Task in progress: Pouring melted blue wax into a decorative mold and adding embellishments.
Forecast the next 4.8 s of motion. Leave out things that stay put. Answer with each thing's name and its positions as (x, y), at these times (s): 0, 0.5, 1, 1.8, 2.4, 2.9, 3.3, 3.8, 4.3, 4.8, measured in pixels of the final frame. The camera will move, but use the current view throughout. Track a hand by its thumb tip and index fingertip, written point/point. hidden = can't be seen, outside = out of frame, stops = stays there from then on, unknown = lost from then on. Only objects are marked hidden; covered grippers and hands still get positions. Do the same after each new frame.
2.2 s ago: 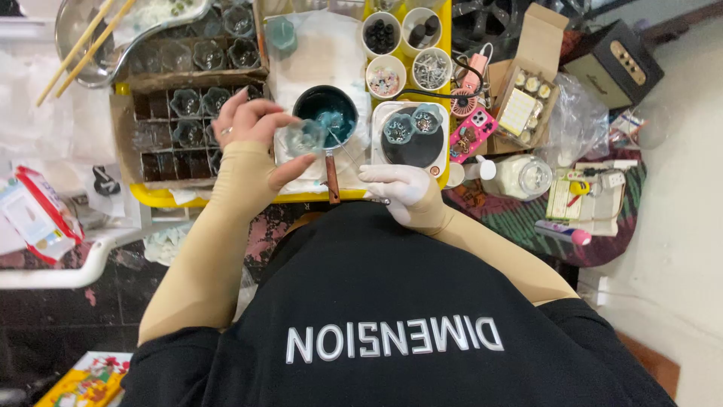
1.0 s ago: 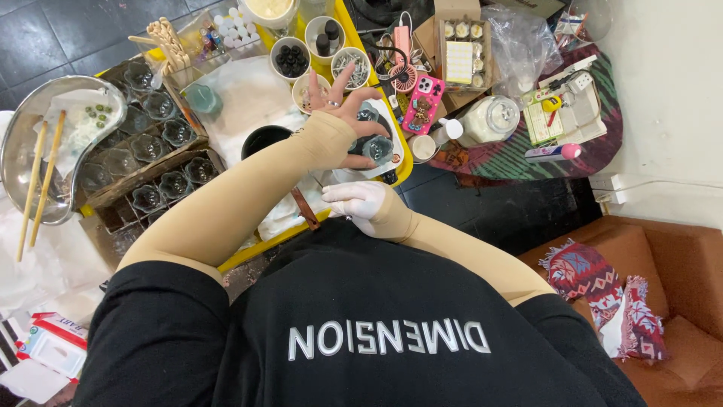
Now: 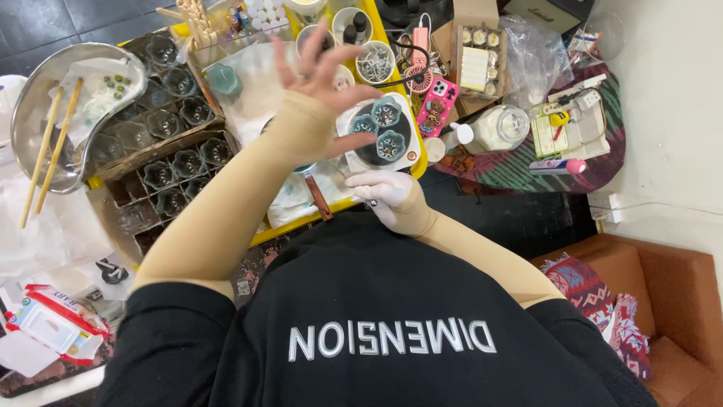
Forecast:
flower-shaped glass cup: (364, 125) (364, 125) (364, 125) (375, 138) (288, 203) (244, 230) (219, 230) (191, 240) (173, 269) (172, 265)
long thin metal spoon: (361, 198) (396, 170) (475, 130) (455, 137) (370, 160) (310, 169) (295, 166) (272, 195) (223, 201) (220, 201)
left hand: (370, 140)/(373, 107) (301, 165)/(288, 151) (391, 165)/(373, 123) (375, 160)/(361, 128) (319, 213)/(305, 178) (289, 234)/(278, 196) (267, 237)/(262, 198) (245, 243)/(250, 203) (231, 260)/(250, 222) (233, 257)/(248, 219)
right hand: (366, 194)/(358, 192) (392, 169)/(398, 169) (515, 141)/(531, 141) (500, 145)/(512, 144) (413, 147)/(431, 131) (329, 144)/(345, 136) (312, 147)/(332, 137) (291, 178)/(309, 170) (228, 167)/(239, 153) (230, 171)/(241, 155)

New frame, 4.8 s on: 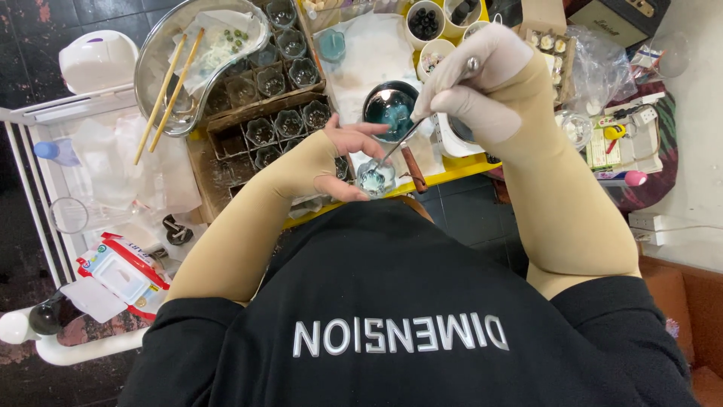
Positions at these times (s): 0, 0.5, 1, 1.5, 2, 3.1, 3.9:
flower-shaped glass cup: (375, 179) (377, 141) (388, 128) (389, 129) (385, 128) (377, 127) (376, 133)
long thin metal spoon: (415, 127) (446, 174) (443, 192) (440, 194) (443, 188) (437, 197) (445, 211)
left hand: (364, 202)/(381, 167) (376, 157)/(371, 122) (398, 149)/(375, 119) (401, 148)/(377, 122) (398, 150)/(369, 125) (395, 143)/(361, 129) (393, 151)/(358, 132)
right hand: (438, 96)/(457, 80) (485, 201)/(483, 206) (452, 230)/(481, 228) (448, 243)/(468, 232) (451, 245)/(483, 231) (446, 262)/(479, 250) (455, 259)/(481, 252)

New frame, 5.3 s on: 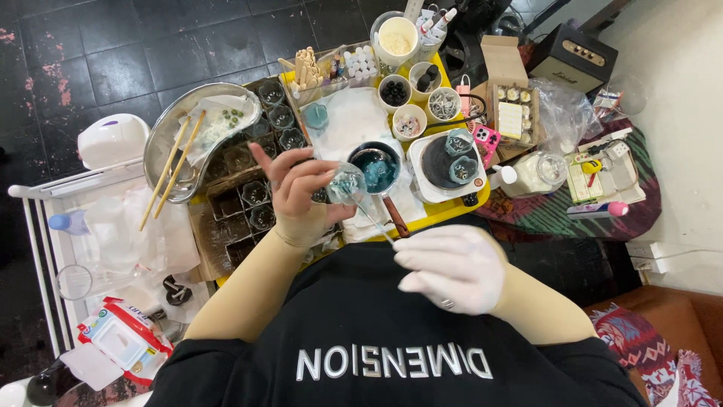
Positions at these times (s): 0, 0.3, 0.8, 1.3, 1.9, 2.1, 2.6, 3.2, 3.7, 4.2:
flower-shaped glass cup: (346, 184) (357, 195) (367, 212) (365, 216) (364, 221) (365, 223) (369, 215) (359, 230) (370, 195) (351, 183)
long thin metal spoon: (385, 235) (427, 199) (411, 138) (391, 125) (396, 135) (398, 137) (416, 145) (418, 146) (433, 217) (386, 264)
left hand: (362, 203)/(327, 181) (351, 217)/(359, 183) (354, 230)/(380, 204) (349, 236)/(382, 209) (342, 241)/(383, 221) (343, 244)/(384, 222) (350, 235)/(382, 201) (338, 242)/(378, 229) (364, 219)/(370, 180) (352, 212)/(338, 176)
right hand: (401, 285)/(416, 275) (476, 200)/(473, 216) (436, 103)/(452, 88) (404, 73)/(410, 69) (426, 84)/(434, 82) (430, 80)/(430, 64) (446, 109)/(465, 90) (450, 105)/(470, 86) (468, 219)/(468, 241) (419, 341)/(430, 319)

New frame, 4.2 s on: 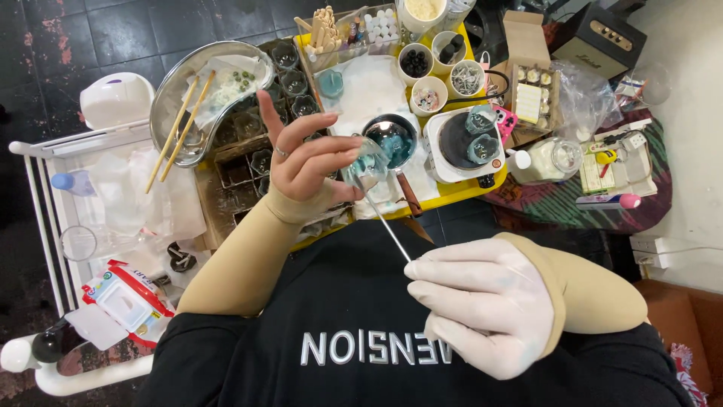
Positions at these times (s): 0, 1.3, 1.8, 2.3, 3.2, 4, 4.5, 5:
long thin metal spoon: (401, 249) (421, 232) (410, 223) (434, 177) (426, 153) (418, 164) stops
left hand: (365, 195)/(351, 156) (371, 179)/(336, 162) (376, 186)/(353, 154) (376, 181)/(369, 146) (345, 142)/(361, 125) (355, 134)/(368, 118) (352, 136)/(368, 120) (354, 138)/(374, 114)
right hand: (432, 327)/(446, 306) (434, 295)/(469, 286) (425, 273)/(452, 266) (449, 191)/(455, 195) (441, 169)/(449, 169) (429, 187)/(432, 184) (433, 189)/(435, 183) (421, 178)/(435, 175)

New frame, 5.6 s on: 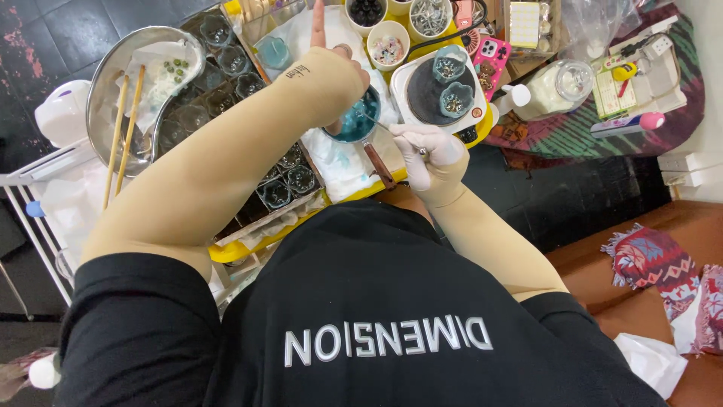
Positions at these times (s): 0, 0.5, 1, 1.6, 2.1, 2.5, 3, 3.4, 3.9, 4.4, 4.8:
flower-shaped glass cup: (456, 99) (456, 99) (456, 99) (456, 99) (456, 99) (456, 99) (456, 99) (456, 99) (456, 99) (450, 111) (438, 116)
flower-shaped glass cup: hidden (299, 115) (243, 190) (251, 213) stops
long thin metal spoon: (385, 127) (371, 135) (352, 136) (346, 122) (361, 120) (374, 119) (392, 105) (519, 74) (509, 84) (501, 88) (497, 90)
small saucepan with wooden handle: (352, 114) (352, 114) (352, 114) (352, 114) (352, 114) (342, 120) (346, 123) (337, 120) stops
left hand: (321, 127)/(336, 96) (292, 140)/(276, 103) (240, 201)/(206, 193) (244, 213)/(217, 214) (347, 183)/(340, 177) (377, 170)/(382, 167) (354, 184)/(350, 173) (398, 162)/(382, 147) (467, 127)/(430, 101) (457, 132)/(441, 102) (447, 133)/(427, 106)
right hand: (397, 139)/(406, 140) (386, 143)/(394, 139) (374, 144)/(380, 139) (372, 123)/(377, 117) (380, 125)/(383, 120) (392, 123)/(393, 118) (416, 102)/(420, 98) (575, 51)/(590, 57) (540, 80)/(551, 75) (528, 80)/(537, 74) (530, 79)/(544, 73)

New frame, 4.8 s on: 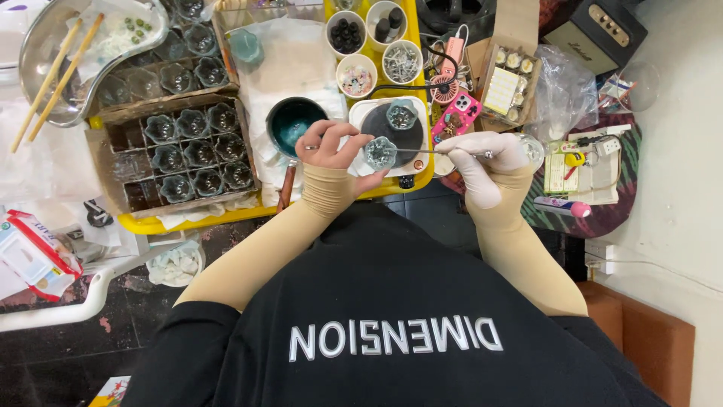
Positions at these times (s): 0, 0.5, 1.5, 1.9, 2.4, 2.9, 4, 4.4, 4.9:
flower-shaped glass cup: (380, 153) (290, 157) (264, 200) (269, 215) (265, 215) (265, 211) (264, 198) (270, 174) (257, 176)
long thin metal spoon: (427, 150) (316, 176) (243, 189) (205, 158) (176, 150) (178, 150) (222, 163) (204, 225) (227, 261)
left hand: (382, 171)/(369, 142) (293, 173)/(263, 146) (227, 224)/(243, 179) (223, 239)/(262, 209) (220, 242)/(259, 214) (218, 238)/(260, 210) (224, 224)/(255, 189) (250, 205)/(238, 165) (244, 213)/(222, 168)
right hand: (457, 151)/(467, 149) (361, 189)/(364, 183) (283, 163)/(302, 154) (215, 98)/(260, 91) (151, 93)/(207, 82) (161, 89)/(212, 72) (234, 117)/(260, 99) (248, 255)/(244, 274) (252, 340)/(248, 327)

